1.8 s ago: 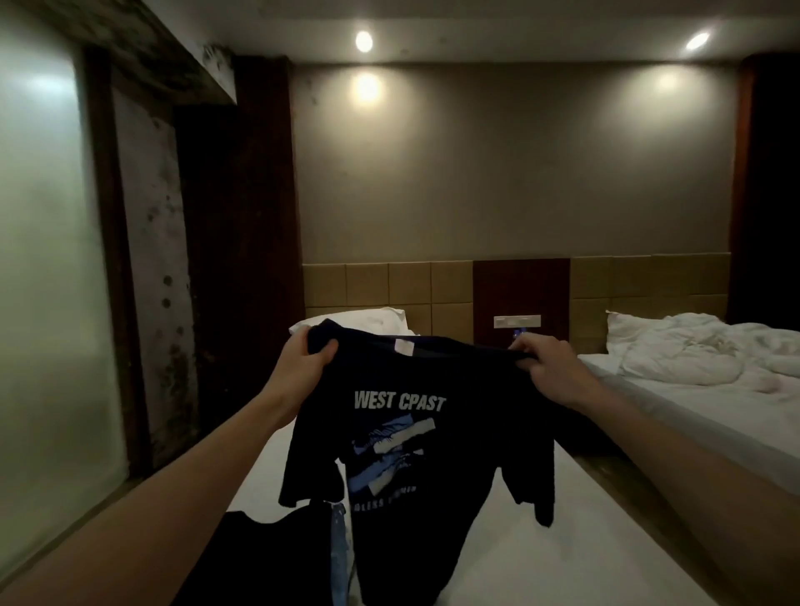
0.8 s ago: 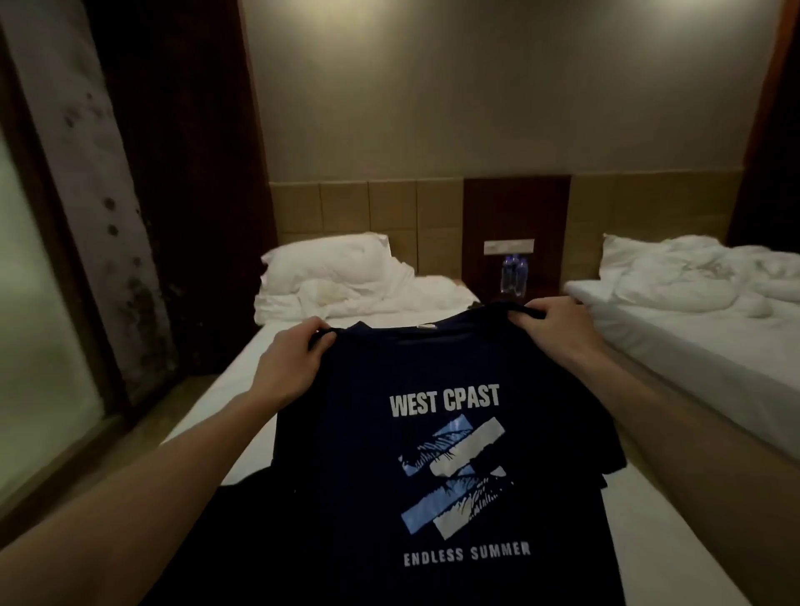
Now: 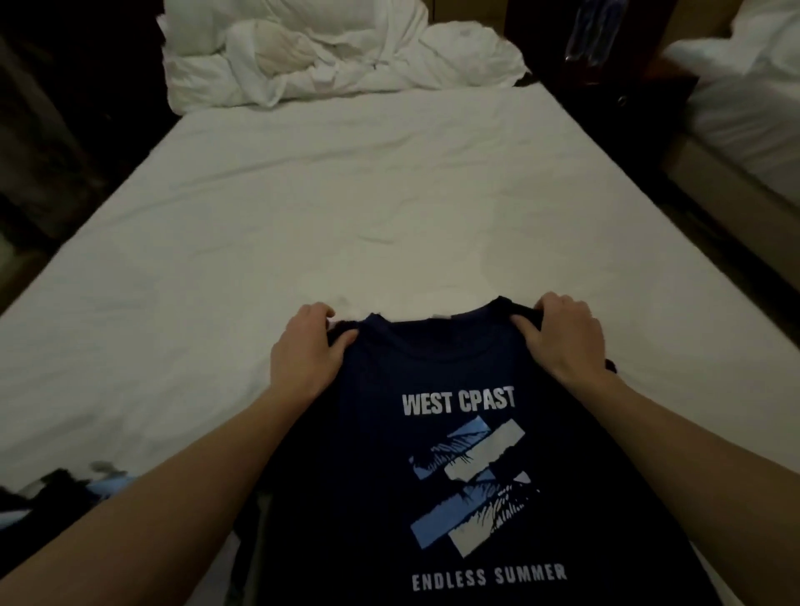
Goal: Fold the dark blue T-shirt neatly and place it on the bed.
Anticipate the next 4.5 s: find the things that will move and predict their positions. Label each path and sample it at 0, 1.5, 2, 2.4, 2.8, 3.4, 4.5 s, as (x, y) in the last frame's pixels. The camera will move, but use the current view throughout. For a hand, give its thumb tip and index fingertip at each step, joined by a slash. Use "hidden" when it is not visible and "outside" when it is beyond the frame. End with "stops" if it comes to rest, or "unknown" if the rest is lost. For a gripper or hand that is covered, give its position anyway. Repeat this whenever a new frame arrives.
dark blue printed T-shirt: (462, 487) (468, 596) outside outside outside outside (460, 452)
left hand: (353, 327)/(331, 315) (427, 528)/(409, 452) outside outside outside outside (358, 343)/(354, 337)
right hand: (516, 312)/(541, 320) (411, 510)/(423, 440) outside outside outside outside (514, 319)/(526, 338)

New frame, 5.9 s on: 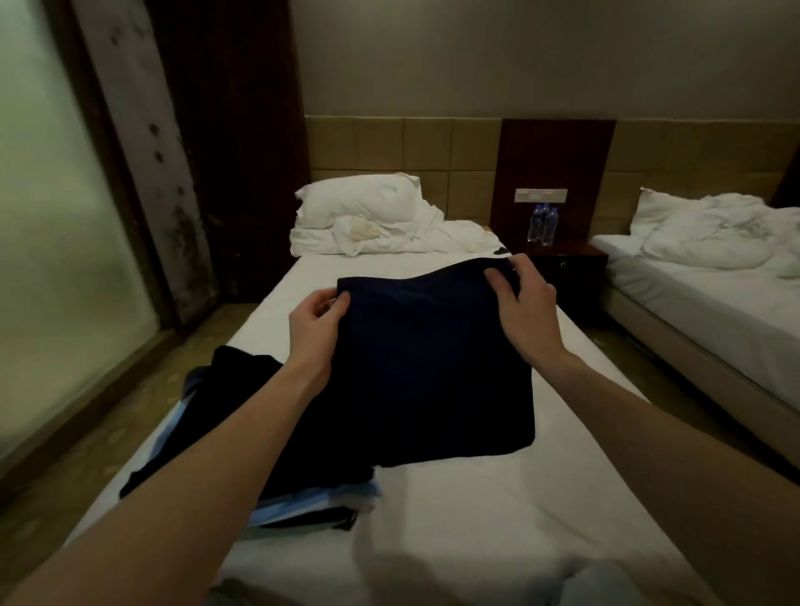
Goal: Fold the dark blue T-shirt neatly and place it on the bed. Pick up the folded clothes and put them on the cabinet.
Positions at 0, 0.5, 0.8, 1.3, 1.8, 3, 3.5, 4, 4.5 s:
dark blue printed T-shirt: (431, 365) (260, 371) (173, 380) (255, 407) (282, 432) (289, 414) (250, 397) stops
stack of folded clothes: (281, 456) (281, 456) (281, 456) (281, 456) (281, 456) (281, 456) (281, 456) (281, 456) (274, 417)
left hand: (347, 293)/(350, 292) (167, 255)/(170, 252) (89, 249)/(97, 247) (199, 349)/(194, 346) (283, 400)/(285, 390) (269, 369)/(256, 361) (218, 304)/(207, 287) (186, 314)/(186, 295) (211, 373)/(190, 352)
right hand: (490, 266)/(489, 269) (373, 227)/(372, 232) (302, 228)/(304, 236) (318, 323)/(322, 337) (299, 382)/(307, 364) (310, 365)/(327, 346) (269, 305)/(295, 292) (256, 305)/(296, 297) (280, 357)/(326, 335)

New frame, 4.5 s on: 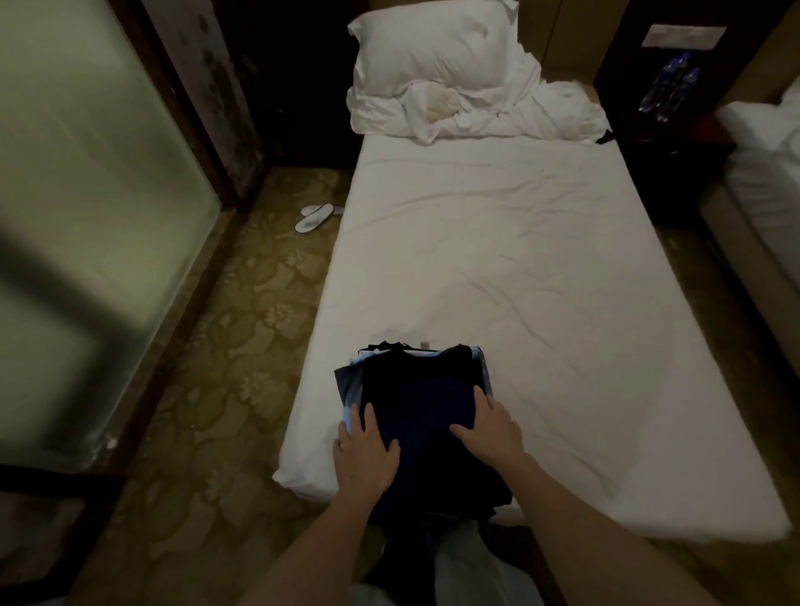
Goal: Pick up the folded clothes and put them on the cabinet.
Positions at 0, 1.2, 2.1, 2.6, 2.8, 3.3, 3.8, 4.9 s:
dark blue printed T-shirt: (429, 450) (432, 453) (417, 451) (425, 453) (421, 451) (419, 459) (409, 457) (392, 398)
stack of folded clothes: (422, 427) (420, 444) (416, 448) (421, 453) (421, 451) (419, 457) (398, 457) (395, 402)
left hand: (396, 435)/(366, 402) (395, 419)/(385, 408) (393, 424)/(369, 408) (394, 423)/(374, 408) (398, 419)/(377, 429) (391, 429)/(374, 420) (383, 434)/(373, 425) (346, 376)/(319, 356)
right hand: (450, 423)/(477, 384) (451, 425)/(462, 402) (445, 419)/(465, 396) (444, 428)/(464, 422) (445, 431)/(461, 420) (448, 428)/(459, 419) (434, 438)/(433, 421) (416, 348)/(424, 326)

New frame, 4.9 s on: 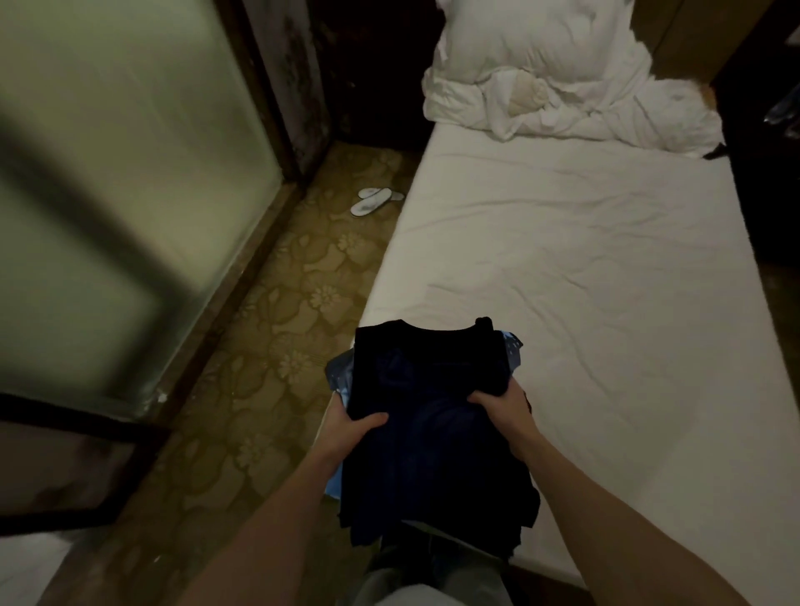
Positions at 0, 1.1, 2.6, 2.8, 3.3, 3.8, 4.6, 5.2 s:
dark blue printed T-shirt: (435, 447) (224, 501) outside outside outside outside outside outside
stack of folded clothes: (431, 427) (214, 487) outside outside outside outside outside outside
left hand: (390, 415)/(365, 383) (134, 516)/(109, 506) outside outside outside outside outside outside
right hand: (469, 396)/(480, 370) (229, 426)/(233, 396) outside outside outside outside outside outside

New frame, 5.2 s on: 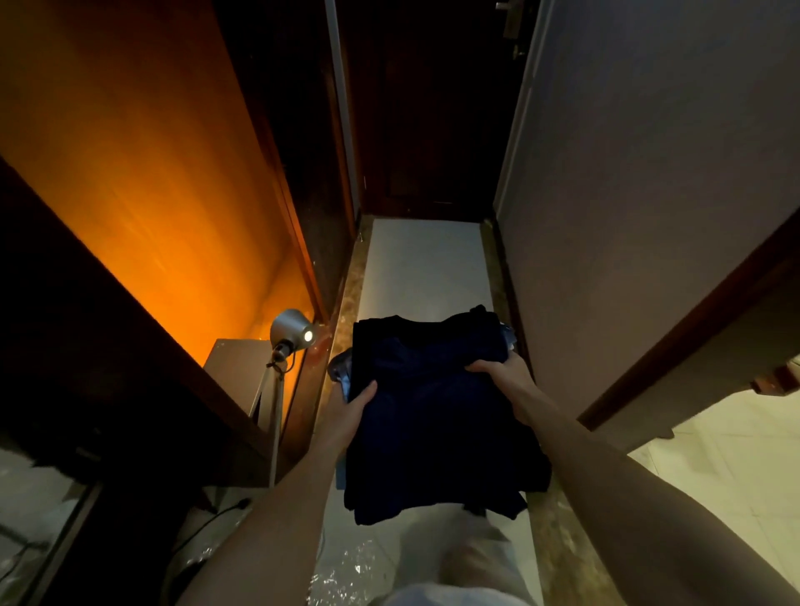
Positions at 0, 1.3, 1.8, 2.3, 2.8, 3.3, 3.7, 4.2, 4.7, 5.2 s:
dark blue printed T-shirt: (435, 427) (350, 211) (298, 205) (283, 222) (283, 263) (281, 300) (279, 315) stops
stack of folded clothes: (434, 415) (348, 223) (297, 221) (281, 236) (281, 274) (279, 308) (274, 321) stops
left hand: (379, 384)/(374, 371) (307, 225)/(300, 238) (260, 237)/(255, 243) (259, 258)/(261, 265) (256, 293)/(260, 297) (257, 322)/(261, 337) (253, 335)/(250, 344) (267, 326)/(252, 338) (275, 329)/(259, 325) (274, 330)/(256, 342)
right hand: (464, 368)/(480, 352) (345, 198)/(347, 194) (289, 198)/(289, 199) (276, 219)/(270, 217) (271, 258)/(274, 259) (271, 292)/(271, 284) (266, 308)/(265, 303) (273, 320)/(268, 304) (274, 323)/(265, 317) (268, 326)/(256, 319)

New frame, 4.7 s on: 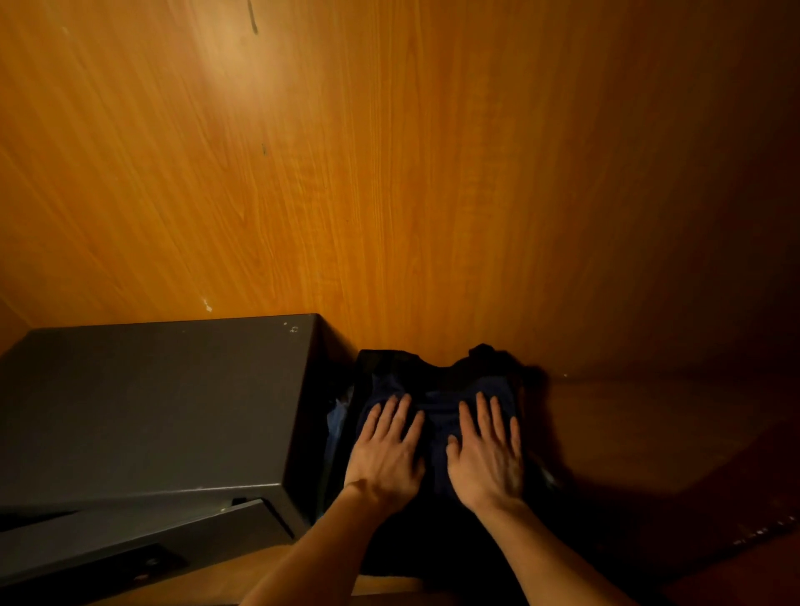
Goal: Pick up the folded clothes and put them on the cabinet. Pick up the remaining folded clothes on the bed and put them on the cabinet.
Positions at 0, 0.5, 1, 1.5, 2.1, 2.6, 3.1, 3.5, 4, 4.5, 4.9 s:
left hand: (426, 451)/(421, 399) (429, 449)/(396, 411) (416, 423)/(394, 396) (417, 395)/(383, 349) unknown
right hand: (450, 439)/(463, 405) (432, 423)/(453, 385) (434, 423)/(450, 392) (429, 367)/(441, 335) unknown

